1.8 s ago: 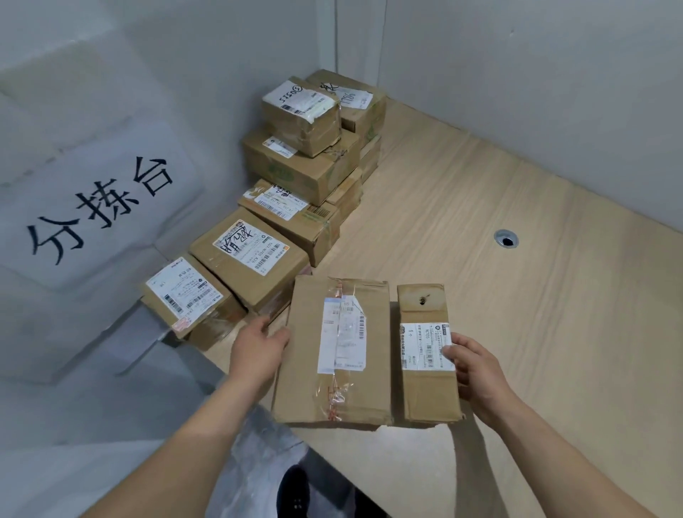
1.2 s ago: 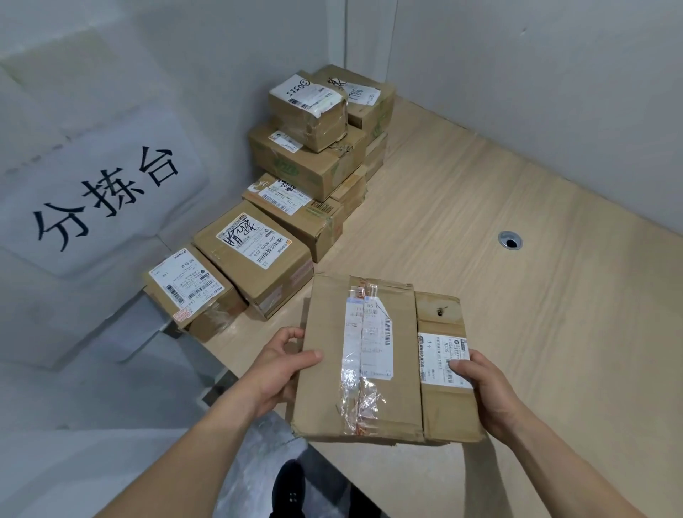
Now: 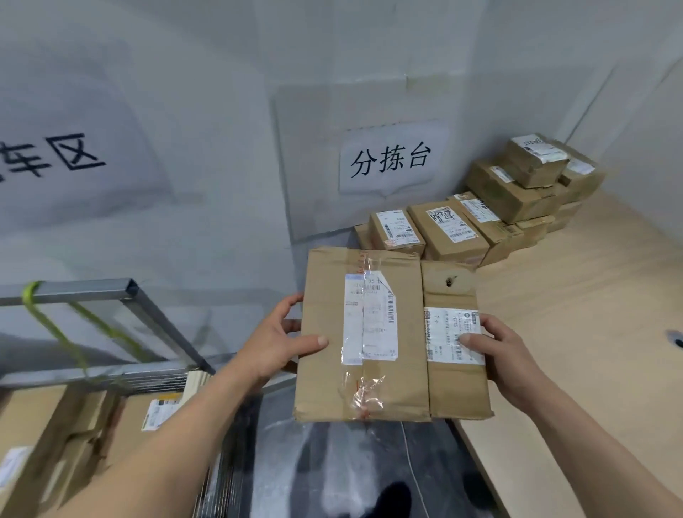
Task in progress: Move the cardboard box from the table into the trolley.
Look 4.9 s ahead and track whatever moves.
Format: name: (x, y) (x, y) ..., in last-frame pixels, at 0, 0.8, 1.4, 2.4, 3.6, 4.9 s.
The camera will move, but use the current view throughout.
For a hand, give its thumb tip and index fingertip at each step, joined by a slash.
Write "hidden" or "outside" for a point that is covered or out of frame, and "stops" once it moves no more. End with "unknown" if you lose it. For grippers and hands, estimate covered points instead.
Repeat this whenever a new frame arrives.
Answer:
wide flat taped cardboard box: (363, 333) (88, 492) outside hidden outside outside
narrow cardboard box with a hole: (455, 340) (209, 388) outside outside outside outside
left hand: (329, 344)/(311, 296) outside unknown
right hand: (458, 341)/(455, 320) (202, 410)/(193, 368) outside outside outside outside

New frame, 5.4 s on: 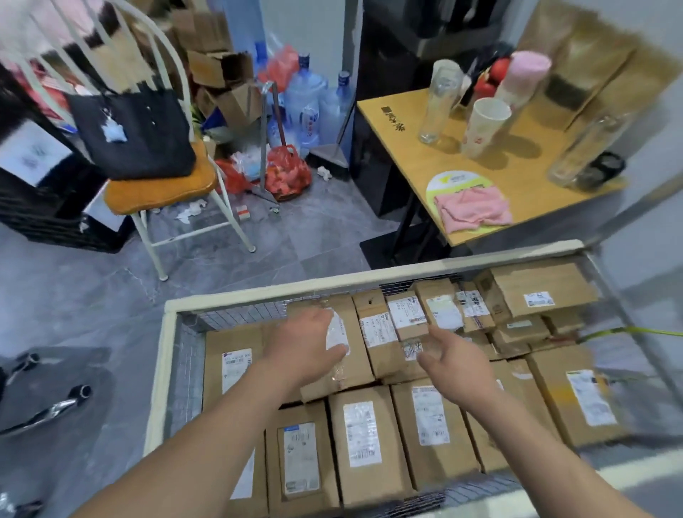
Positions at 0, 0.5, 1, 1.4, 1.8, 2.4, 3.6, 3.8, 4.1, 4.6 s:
left hand: (346, 339)/(332, 304) (594, 412)/(562, 348) outside unknown
right hand: (421, 349)/(430, 323) (660, 430)/(668, 408) outside unknown

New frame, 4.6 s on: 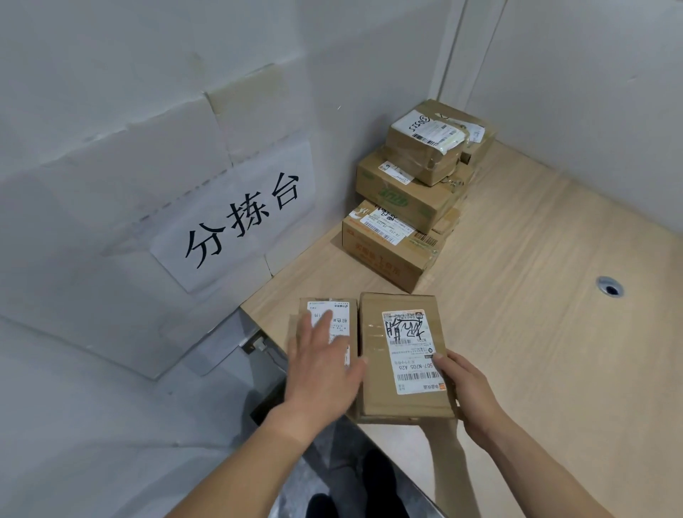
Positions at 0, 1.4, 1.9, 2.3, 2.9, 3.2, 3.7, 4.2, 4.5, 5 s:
small cardboard box with red-stamped label: (328, 336) (331, 345) (330, 337) (293, 320) (216, 409) outside hidden hidden hidden hidden
medium cardboard box with scribbled label: (406, 356) (419, 355) (420, 348) (413, 324) (353, 337) (299, 428) outside hidden hidden hidden
left hand: (363, 350)/(353, 331) (315, 348)/(312, 348) (313, 360)/(299, 338) (266, 351)/(255, 309) (190, 504)/(153, 412) outside unknown
right hand: (433, 357)/(424, 350) (440, 345)/(435, 336) (443, 354)/(432, 332) (439, 337)/(431, 297) (406, 379)/(369, 296) (350, 499)/(304, 388) unknown

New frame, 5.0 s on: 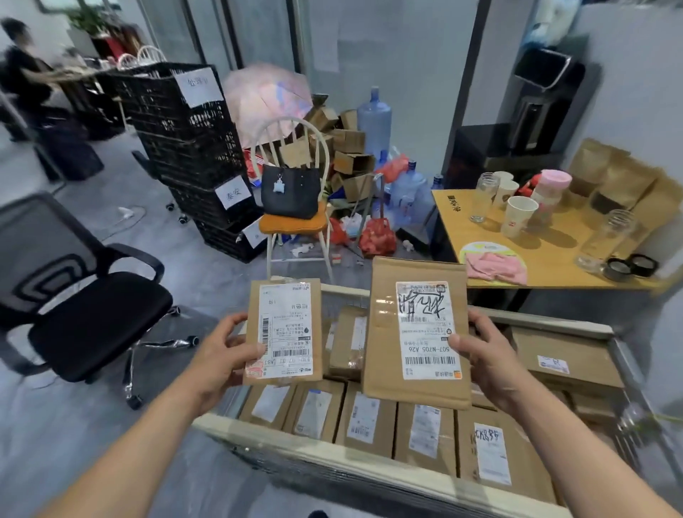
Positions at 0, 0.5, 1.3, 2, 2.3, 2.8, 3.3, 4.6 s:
small cardboard box with red-stamped label: (285, 331) (250, 319) (276, 301) (278, 297) (278, 302) (284, 305) (283, 304) (303, 298)
medium cardboard box with scribbled label: (418, 331) (325, 316) (314, 310) (313, 307) (311, 313) (309, 304) (309, 311) (331, 310)
left hand: (266, 352)/(260, 316) (245, 342)/(242, 320) (268, 313)/(266, 310) (268, 313)/(263, 308) (269, 318)/(265, 311) (277, 321)/(267, 313) (278, 329)/(275, 317) (453, 358)/(451, 328)
right hand: (447, 346)/(447, 310) (357, 333)/(368, 318) (331, 323)/(338, 317) (332, 321)/(329, 319) (327, 324)/(325, 323) (314, 332)/(327, 307) (307, 342)/(324, 319) (486, 375)/(505, 362)

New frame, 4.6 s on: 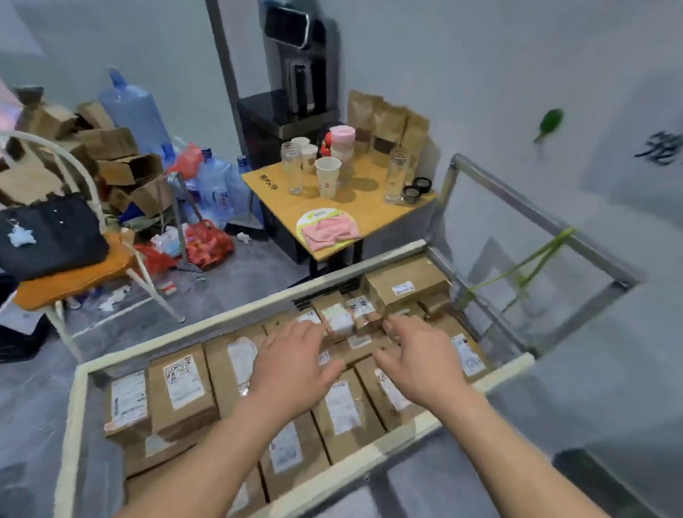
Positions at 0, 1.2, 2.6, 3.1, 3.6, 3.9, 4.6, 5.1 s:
left hand: (342, 355)/(326, 323) outside outside outside outside outside outside outside
right hand: (376, 352)/(383, 326) outside unknown

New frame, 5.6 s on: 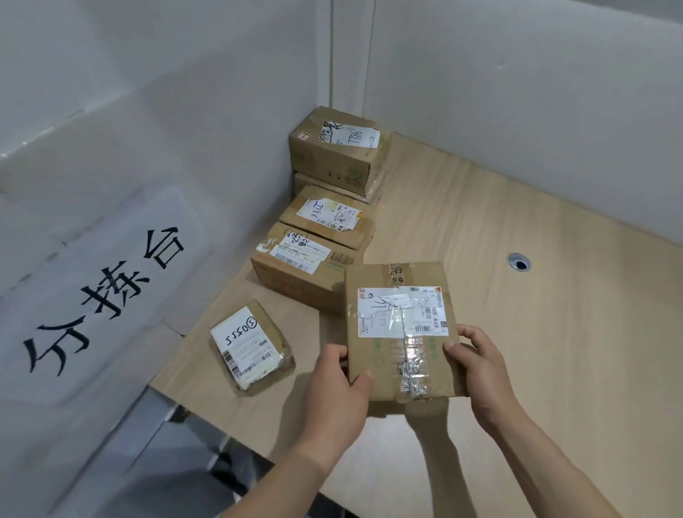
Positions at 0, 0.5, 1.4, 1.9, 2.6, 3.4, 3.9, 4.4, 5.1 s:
small cardboard box marked 2250: (251, 345) (251, 345) (258, 371) (284, 365) (318, 390) (248, 465) outside outside hidden
square cardboard box with green print: (403, 330) (389, 382) (397, 375) (397, 375) (399, 378) (363, 411) outside outside hidden
left hand: (364, 368)/(355, 350) (350, 421)/(348, 402) (240, 378)/(240, 386) (273, 379)/(248, 349) (304, 403)/(300, 376) (236, 504)/(215, 448) outside outside unknown
right hand: (445, 347)/(442, 336) (423, 398)/(422, 381) (280, 374)/(279, 353) (315, 367)/(316, 342) (429, 372)/(427, 363) (407, 415)/(388, 346) outside/(305, 507) outside unknown

